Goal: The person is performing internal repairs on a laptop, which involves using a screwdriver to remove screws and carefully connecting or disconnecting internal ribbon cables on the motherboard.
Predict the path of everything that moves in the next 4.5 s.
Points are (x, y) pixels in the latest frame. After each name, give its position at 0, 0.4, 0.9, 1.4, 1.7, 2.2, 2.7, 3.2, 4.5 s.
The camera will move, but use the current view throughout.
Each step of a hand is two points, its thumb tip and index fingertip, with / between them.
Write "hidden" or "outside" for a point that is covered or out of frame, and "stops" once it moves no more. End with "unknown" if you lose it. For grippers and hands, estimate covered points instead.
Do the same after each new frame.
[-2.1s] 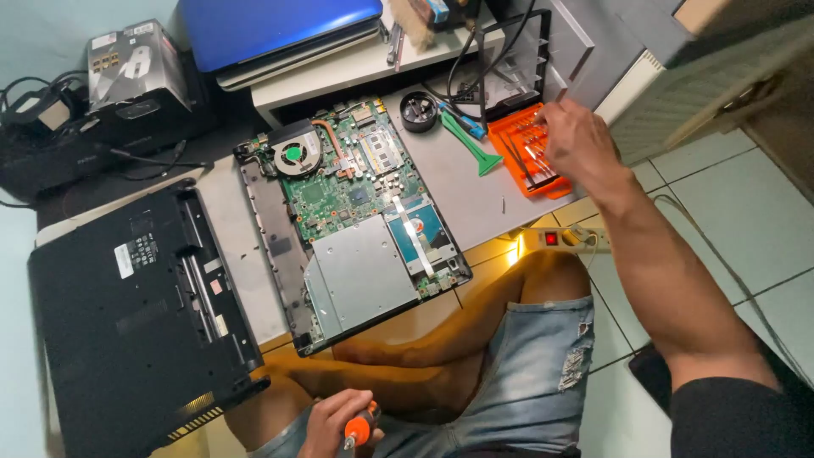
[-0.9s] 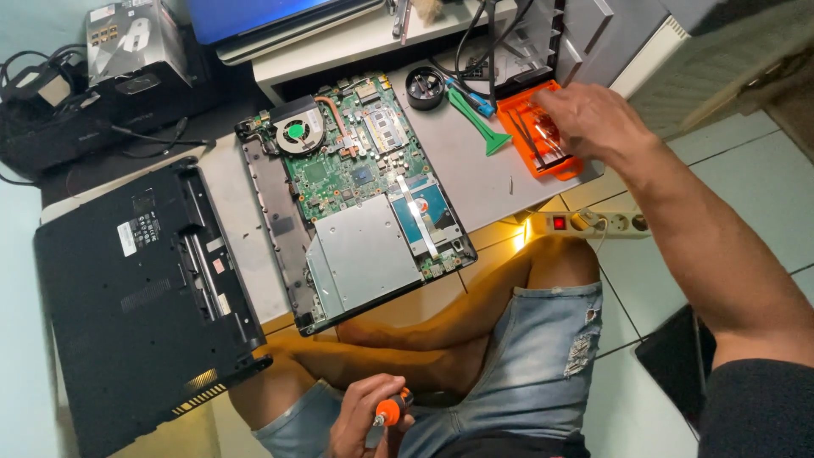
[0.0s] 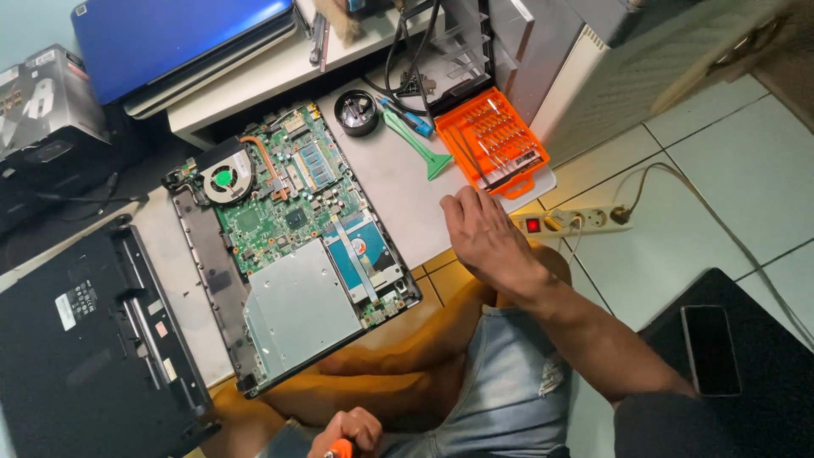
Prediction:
orange and black screwdriver: (340, 449) (348, 442) (354, 434) (355, 430) (354, 428) (352, 437) (355, 439) (359, 446) (359, 439)
black tweezers: (467, 153) (467, 153) (467, 153) (467, 153) (467, 153) (467, 153) (467, 153) hidden (464, 123)
small metal screwdriver bit: (491, 179) (502, 172) (497, 147) (491, 123) (488, 110) hidden hidden hidden hidden
left hand: (351, 440)/(365, 449) (360, 435)/(369, 447) (369, 418)/(375, 436) (369, 414)/(377, 432) (375, 419)/(376, 426) (359, 434)/(374, 436) (362, 442)/(377, 437) (365, 450)/(381, 446) (366, 442)/(384, 440)
right hand: (456, 219)/(451, 209) (511, 181)/(508, 170) (520, 153)/(514, 148) (522, 160)/(510, 151) (506, 135)/(491, 122) (502, 119)/(502, 115) (493, 99)/(487, 95) (474, 141)/(467, 117) (499, 131)/(483, 121)

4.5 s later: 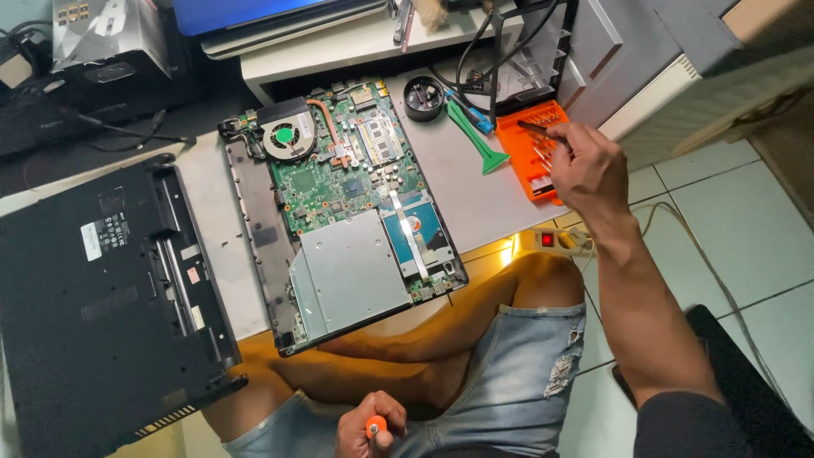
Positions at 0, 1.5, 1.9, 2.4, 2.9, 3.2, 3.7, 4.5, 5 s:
orange and black screwdriver: (376, 426) (374, 418) (372, 421) (377, 421) (377, 420) (377, 419) (376, 416) (382, 456) outside
black tweezers: (539, 131) (529, 144) stops
left hand: (390, 431)/(397, 430) (386, 416)/(394, 425) (383, 422)/(394, 424) (390, 424)/(397, 425) (390, 424)/(397, 426) (391, 423)/(397, 426) (388, 418)/(397, 422) outside outside
right hand: (568, 146)/(554, 133) (542, 175)/(542, 159) (568, 187)/(563, 168) (549, 183)/(556, 178) (547, 182)/(551, 185) (546, 179)/(550, 180) (539, 164)/(528, 145) outside (677, 308)/(691, 322)

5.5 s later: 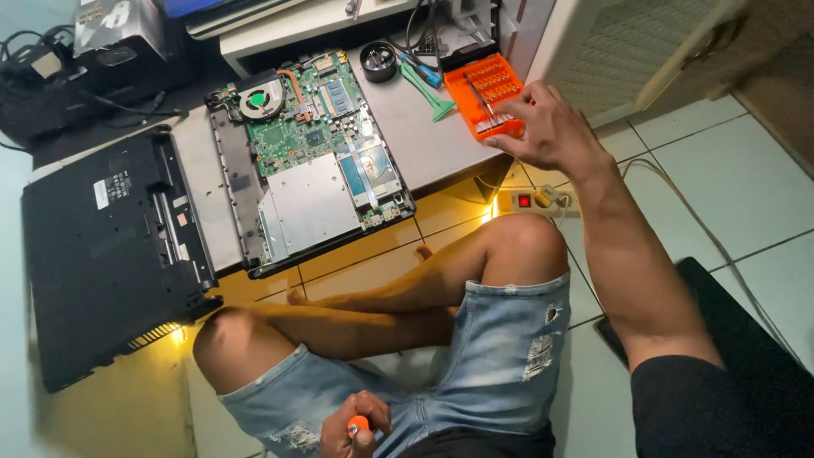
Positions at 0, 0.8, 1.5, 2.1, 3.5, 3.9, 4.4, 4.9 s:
orange and black screwdriver: (359, 426) (358, 388) (355, 381) (349, 373) (277, 343) (215, 276) (270, 243) (381, 144)
left hand: (368, 429)/(382, 428) (367, 389)/(381, 395) (362, 381)/(378, 390) (357, 367)/(373, 379) (275, 346)/(302, 333) (181, 300)/(248, 271) (249, 249)/(302, 240) (254, 239)/(233, 206)
right hand: (491, 139)/(500, 112) (497, 155)/(506, 126) (525, 131)/(509, 126) (524, 124)/(511, 114) (427, 193)/(415, 180) (283, 293)/(264, 249) (330, 262)/(322, 216) (374, 172)/(376, 145)

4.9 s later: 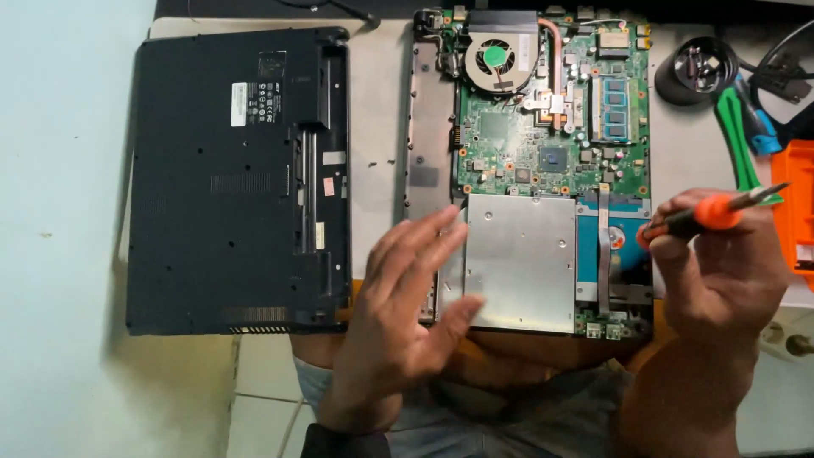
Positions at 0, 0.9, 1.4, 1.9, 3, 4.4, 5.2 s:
orange and black screwdriver: (703, 216) (677, 190) (649, 182) (656, 170) (631, 184) (630, 183) (636, 147)
left hand: (488, 305)/(469, 230) (487, 273)/(467, 210) (489, 275)/(467, 214) (492, 282)/(468, 225) (565, 331)/(548, 256) (485, 281)/(440, 211) (484, 270)/(438, 206)
right hand: (656, 244)/(691, 210) (650, 203)/(681, 182) (638, 200)/(657, 173) (641, 204)/(644, 204) (624, 200)/(641, 177) (629, 202)/(646, 176) (641, 168)/(725, 111)

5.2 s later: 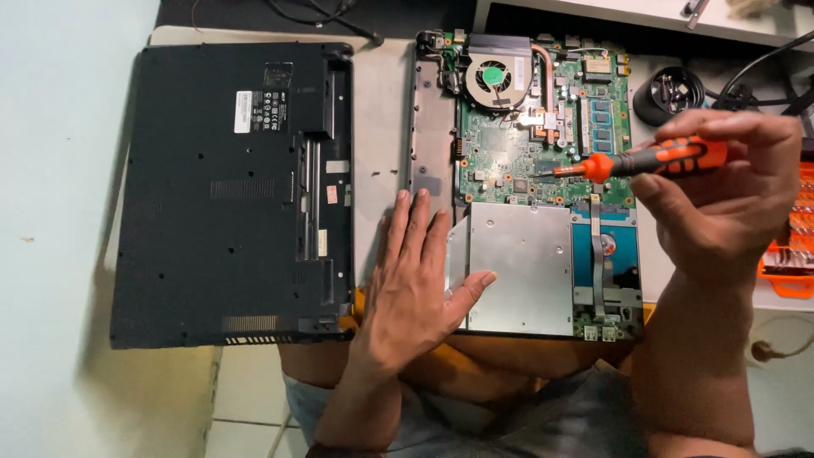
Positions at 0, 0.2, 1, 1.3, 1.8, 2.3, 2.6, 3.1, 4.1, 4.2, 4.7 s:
orange and black screwdriver: (636, 162) (609, 137) (569, 159) (553, 164) (554, 164) (556, 174) (553, 173) (549, 178) (504, 216) (471, 226) (464, 226)
left hand: (493, 276)/(445, 213) (491, 272)/(443, 211) (489, 271)/(443, 209) (489, 266)/(442, 209) (487, 263)/(443, 208) (489, 261)/(443, 206) (488, 262)/(444, 209) (488, 269)/(444, 212) (470, 320)/(417, 238) (468, 321)/(418, 243) (466, 318)/(419, 250)
right hand: (639, 181)/(717, 133) (627, 148)/(684, 82) (579, 167)/(625, 122) (552, 182)/(584, 134) (582, 182)/(588, 132) (572, 197)/(587, 153) (570, 195)/(588, 145) (561, 195)/(576, 150) (516, 236)/(522, 177) (489, 252)/(479, 197) (482, 254)/(467, 205)

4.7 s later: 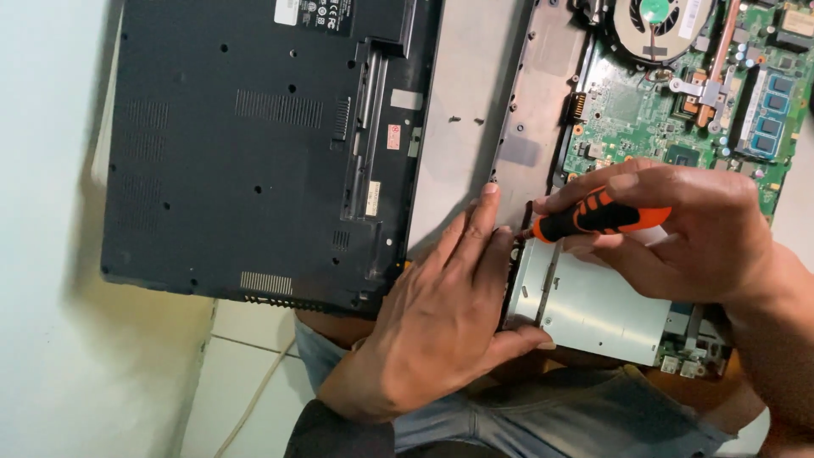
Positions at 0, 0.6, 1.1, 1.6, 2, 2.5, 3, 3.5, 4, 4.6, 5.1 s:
orange and black screwdriver: (580, 219) (582, 229) (576, 242) (577, 239) outside outside (798, 341) (783, 356) outside outside outside
left hand: (552, 336)/(504, 233) (550, 337)/(512, 233) (547, 335)/(510, 241) (549, 337)/(515, 242) (559, 344)/(529, 225) (591, 365)/(602, 228) (594, 365)/(604, 229) (587, 366)/(601, 227) (591, 366)/(604, 228) (592, 369)/(600, 233) (594, 362)/(600, 227)
right hand: (586, 256)/(605, 196) (572, 267)/(615, 199) (576, 274)/(593, 257) (579, 274)/(598, 235) outside (775, 347)/outside (743, 364)/outside (763, 357)/outside (810, 334)/outside (813, 236)/outside (754, 241)/outside

